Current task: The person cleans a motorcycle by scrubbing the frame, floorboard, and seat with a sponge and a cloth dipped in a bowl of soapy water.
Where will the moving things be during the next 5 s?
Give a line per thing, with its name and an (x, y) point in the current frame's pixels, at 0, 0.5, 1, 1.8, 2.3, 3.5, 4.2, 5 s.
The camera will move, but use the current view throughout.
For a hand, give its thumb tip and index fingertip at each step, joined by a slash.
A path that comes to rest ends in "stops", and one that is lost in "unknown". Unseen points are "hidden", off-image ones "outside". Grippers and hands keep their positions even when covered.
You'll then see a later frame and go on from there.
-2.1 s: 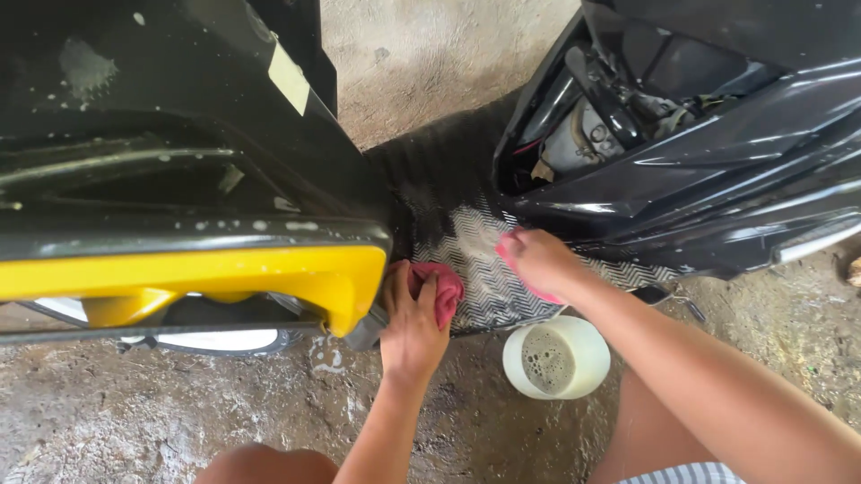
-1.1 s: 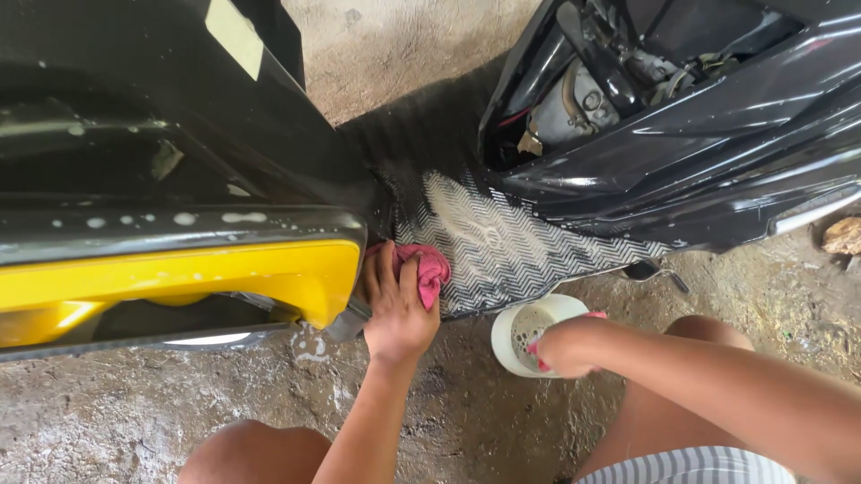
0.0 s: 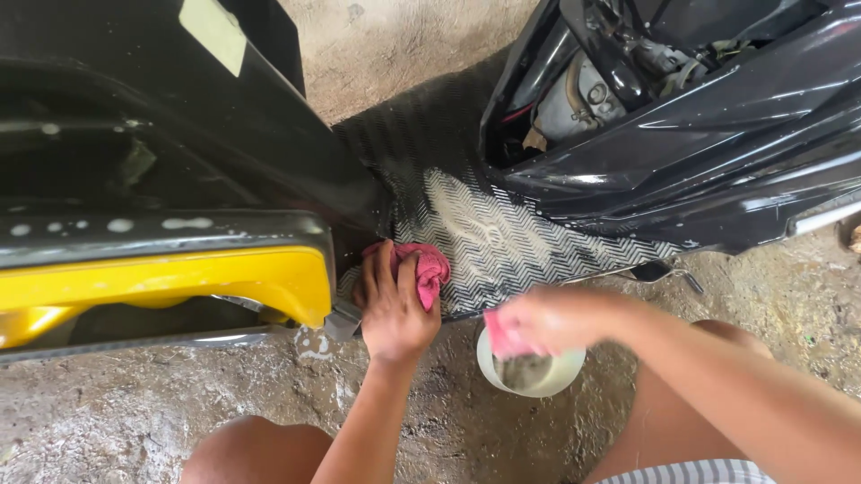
pink scrub brush: (506, 332) (407, 228) (412, 207) (389, 183) (421, 194) (401, 218) (398, 242) (497, 226)
left hand: (432, 294)/(410, 253) (425, 280)/(398, 262) (425, 289)/(398, 269) (423, 289)/(396, 269) (425, 291)/(396, 268) (429, 289)/(400, 269) (433, 285)/(400, 264) (421, 272)/(411, 250)
right hand: (504, 336)/(508, 346) (412, 196)/(402, 211) (396, 199)/(412, 201) (384, 192)/(396, 183) (417, 197)/(425, 191) (411, 227)/(414, 219) (410, 251)/(404, 246) (488, 226)/(490, 227)

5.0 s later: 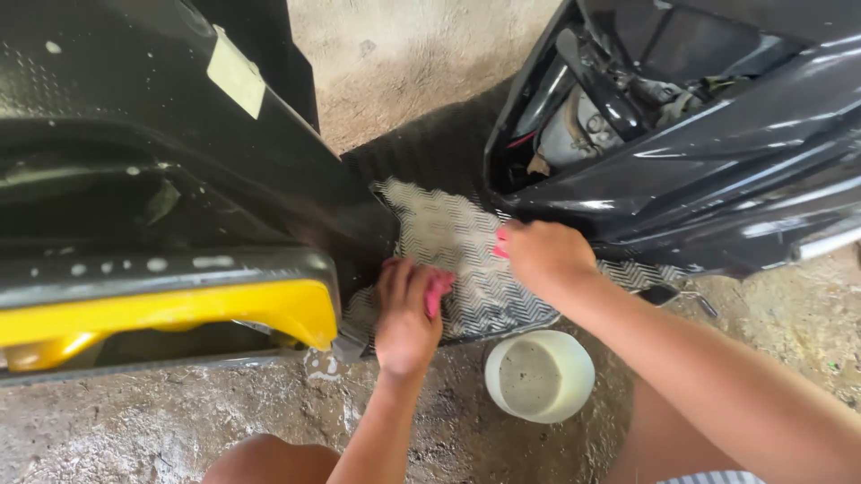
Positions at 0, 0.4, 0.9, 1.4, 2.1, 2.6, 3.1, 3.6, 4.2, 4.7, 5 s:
pink cloth: (433, 286) (448, 283) (448, 278) (444, 275) (446, 275) (445, 272) (441, 276) (444, 285) (443, 275) stops
pink scrub brush: (507, 243) (420, 196) (447, 183) (431, 202) (355, 174) (372, 175) (422, 144) (387, 153) (377, 140) (388, 142) (489, 96)
left hand: (431, 289)/(422, 267) (455, 292)/(437, 259) (458, 291)/(436, 258) (454, 287)/(433, 257) stops
right hand: (498, 244)/(501, 244) (424, 198)/(429, 197) (431, 174)/(432, 176) (426, 206)/(432, 203) (353, 183)/(360, 186) (372, 179)/(379, 185) (411, 157)/(413, 149) (381, 159)/(390, 151) (379, 151)/(384, 147) (364, 139)/(378, 140) (442, 107)/(452, 102)

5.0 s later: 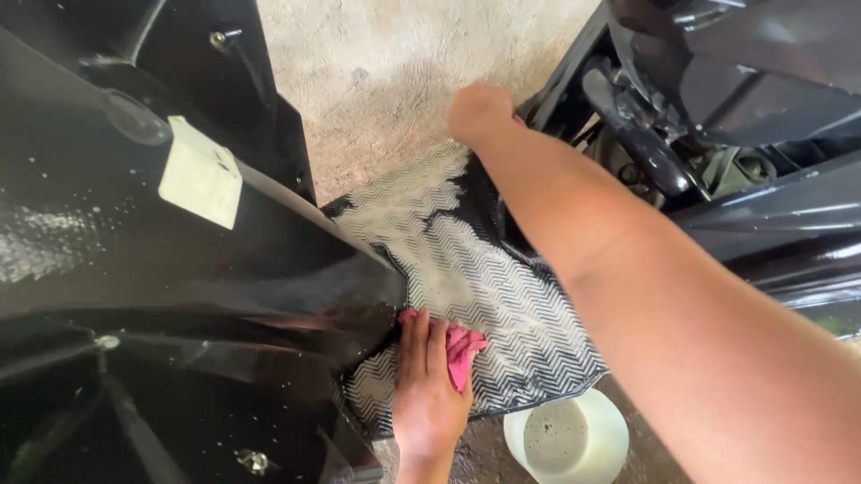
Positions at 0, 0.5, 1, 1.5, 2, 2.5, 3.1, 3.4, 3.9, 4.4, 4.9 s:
pink cloth: (459, 347) (453, 343) (457, 335) (453, 340) (452, 338) (453, 333) (474, 338) stops
pink scrub brush: (495, 117) (408, 142) (324, 190) (324, 198) (413, 208) (445, 239) (452, 228) (456, 211) (460, 174) (476, 137) (458, 179)
left hand: (463, 352)/(438, 320) (462, 352)/(438, 319) (462, 347)/(437, 312) (464, 344)/(435, 312) (462, 345)/(432, 312) (456, 341)/(434, 307) (467, 243)/(425, 206) (462, 221)/(439, 215) (461, 169)/(448, 177) (475, 135)/(465, 147) (460, 180)/(451, 186)
right hand: (443, 129)/(455, 124) (403, 154)/(406, 157) (328, 201)/(339, 198) (327, 207)/(336, 204) (416, 221)/(431, 210) (469, 285)/(453, 269) (515, 304)/(504, 285) (511, 305)/(496, 273) (503, 318)/(495, 278) stops

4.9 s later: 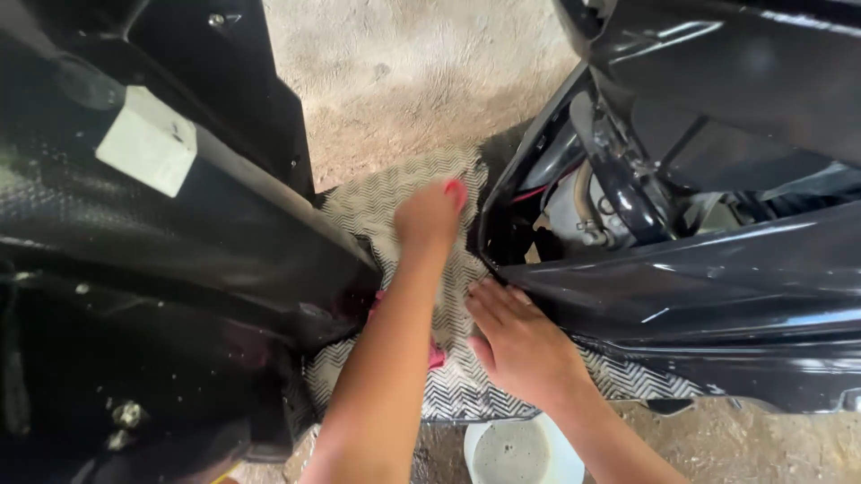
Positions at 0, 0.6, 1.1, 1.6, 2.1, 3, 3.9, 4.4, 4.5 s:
pink scrub brush: (452, 196) (445, 167) (426, 188) (473, 136) (500, 128) (503, 148) (442, 198) (460, 178) (473, 161)
left hand: (453, 197)/(445, 202) (450, 162)/(441, 170) (434, 177)/(427, 179) (475, 147)/(476, 146) (501, 128)/(495, 133) (501, 144)/(495, 144) (443, 201)/(432, 199) (459, 172)/(451, 179) (472, 157)/(463, 166)
right hand: (473, 346)/(471, 307) (470, 346)/(467, 305) (468, 352)/(466, 314) (465, 352)/(460, 314) (465, 345)/(460, 301) (465, 341)/(451, 295) (429, 294)/(441, 237) (426, 285)/(437, 238) (431, 282)/(439, 242)

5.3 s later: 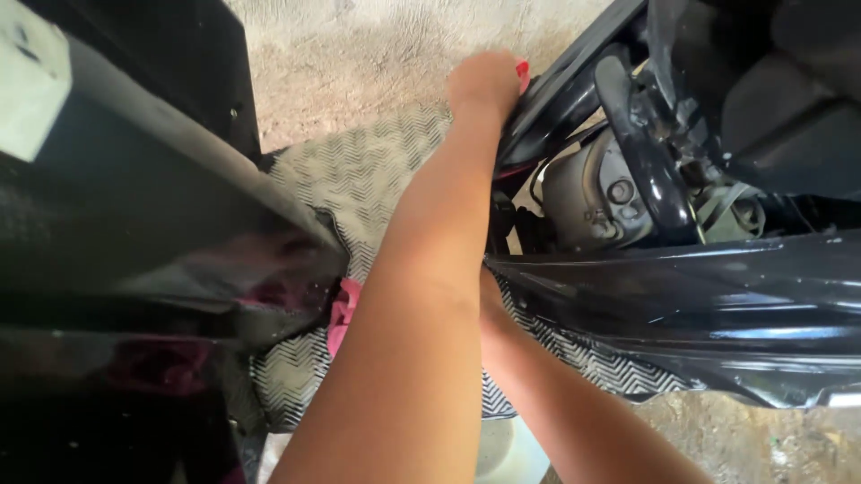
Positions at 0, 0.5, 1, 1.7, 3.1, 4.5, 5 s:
pink cloth: (343, 316) (343, 316) (343, 316) (343, 316) (366, 361) (365, 367) (373, 357)
pink scrub brush: (518, 78) (540, 72) (507, 110) (452, 170) (447, 153) (455, 276) (433, 265)
left hand: (509, 70)/(507, 76) (535, 75)/(526, 78) (509, 114)/(504, 116) (451, 176)/(444, 174) (391, 358)/(376, 289) (384, 361)/(364, 292) (386, 357)/(373, 301)
right hand: (419, 252)/(421, 216) (416, 266)/(432, 225) (414, 274)/(424, 235) (423, 270)/(421, 263) (429, 163)/(449, 151) (441, 293)/(436, 273) (426, 271)/(430, 269)

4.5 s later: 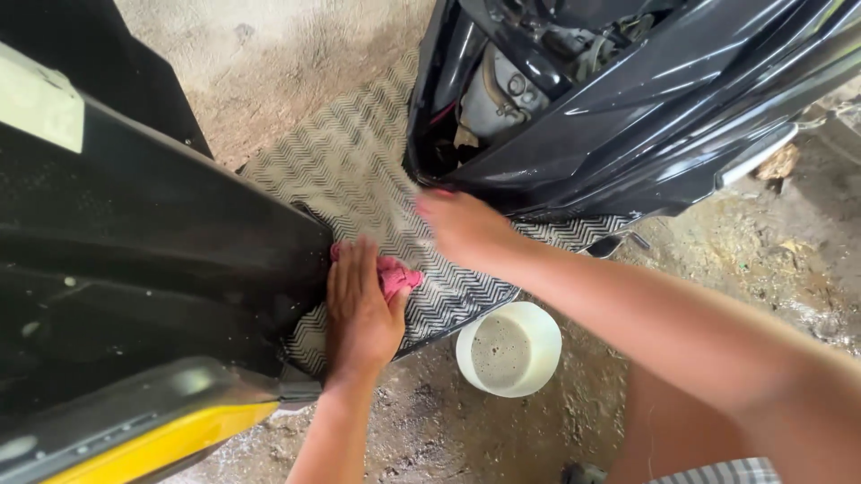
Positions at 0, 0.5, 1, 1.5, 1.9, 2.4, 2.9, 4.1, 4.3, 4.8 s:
pink cloth: (391, 274) (387, 267) (384, 269) (380, 269) (375, 270) (365, 268) (350, 261) (442, 357) (417, 344) (404, 311)
pink scrub brush: (433, 203) (414, 205) (386, 237) (475, 265) (548, 255) (511, 258) (396, 321) (392, 274) (391, 267) hidden
left hand: (406, 288)/(369, 238) (407, 285)/(379, 245) (400, 283)/(379, 255) (398, 281)/(377, 256) (394, 282)/(373, 260) (380, 283)/(356, 266) (356, 273)/(330, 262) (429, 380)/(432, 365) (430, 380)/(433, 363) (395, 338)/(383, 317)
right hand: (428, 220)/(418, 208) (411, 211)/(413, 210) (398, 243)/(393, 243) (477, 272)/(461, 267) (534, 271)/(510, 264) (508, 275)/(504, 257) (411, 327)/(408, 321) (349, 303)/(357, 299) (386, 286)/(374, 278) (416, 314)/(419, 312)

